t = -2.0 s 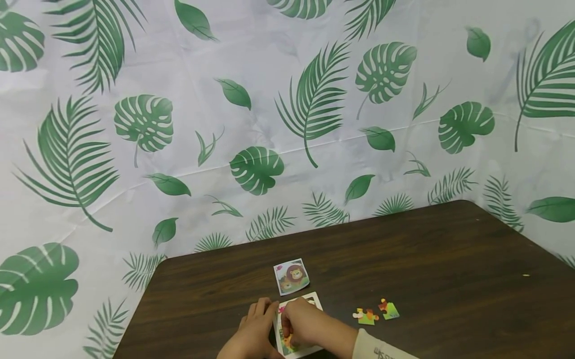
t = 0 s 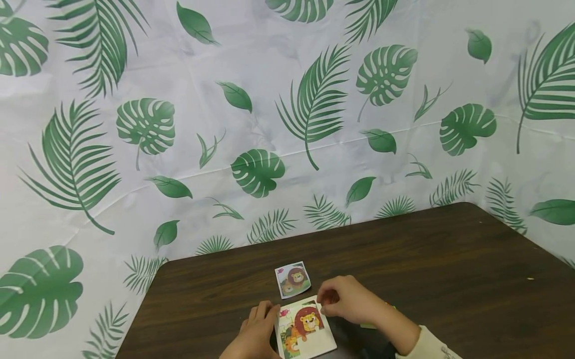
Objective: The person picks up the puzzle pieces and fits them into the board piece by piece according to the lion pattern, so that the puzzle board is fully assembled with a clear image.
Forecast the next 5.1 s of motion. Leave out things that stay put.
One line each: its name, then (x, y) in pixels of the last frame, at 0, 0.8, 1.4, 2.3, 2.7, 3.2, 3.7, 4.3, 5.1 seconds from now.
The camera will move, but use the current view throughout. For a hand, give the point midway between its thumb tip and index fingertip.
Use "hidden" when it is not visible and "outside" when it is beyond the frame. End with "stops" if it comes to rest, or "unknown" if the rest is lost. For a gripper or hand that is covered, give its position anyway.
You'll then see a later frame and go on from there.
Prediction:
orange, white and green puzzle piece: (367, 324) (367, 324) (367, 324) (363, 320) (363, 319) (362, 319) (356, 317) (339, 315) (320, 330)
right hand: (322, 308) (350, 306) (361, 318) (369, 321) (370, 320) (368, 319) (360, 313) (341, 309) (322, 323)

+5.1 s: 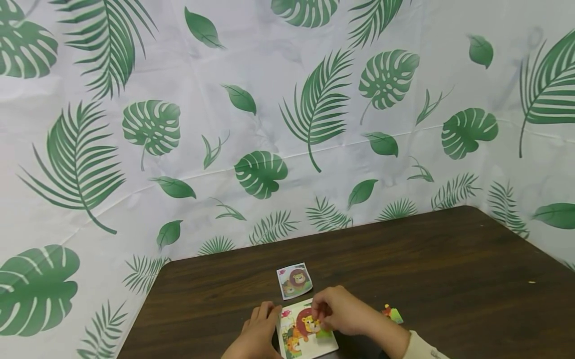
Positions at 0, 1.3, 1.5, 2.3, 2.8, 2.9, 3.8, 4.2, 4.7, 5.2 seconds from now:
orange, white and green puzzle piece: (322, 329) (306, 346) stops
right hand: (323, 323) (310, 336) (311, 337) (309, 337) (308, 339) (308, 338) (307, 345) stops

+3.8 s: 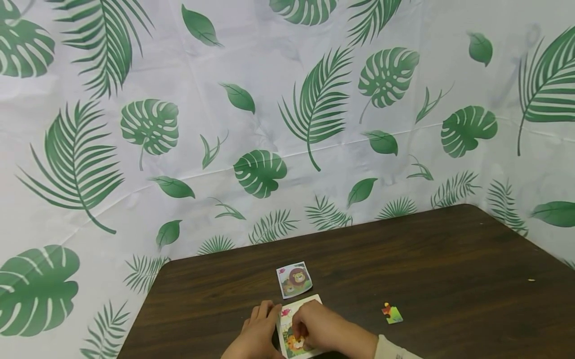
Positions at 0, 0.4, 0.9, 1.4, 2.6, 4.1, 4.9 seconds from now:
right hand: (307, 344) (309, 340) (308, 341) (310, 342) (351, 305) (387, 311) (393, 313)

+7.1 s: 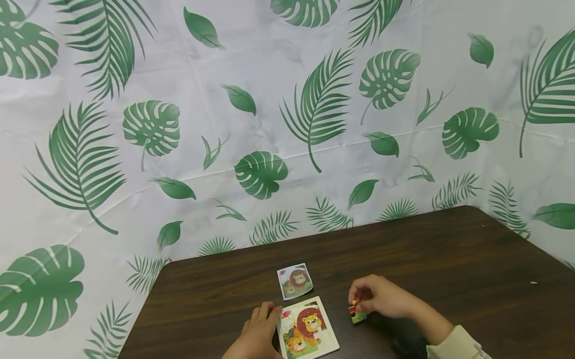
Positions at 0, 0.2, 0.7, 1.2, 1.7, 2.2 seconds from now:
green and red corner puzzle piece: (357, 312) (349, 315) (329, 329) (323, 334) stops
right hand: (357, 307) (349, 310) (331, 320) (322, 326) (322, 330) (324, 331)

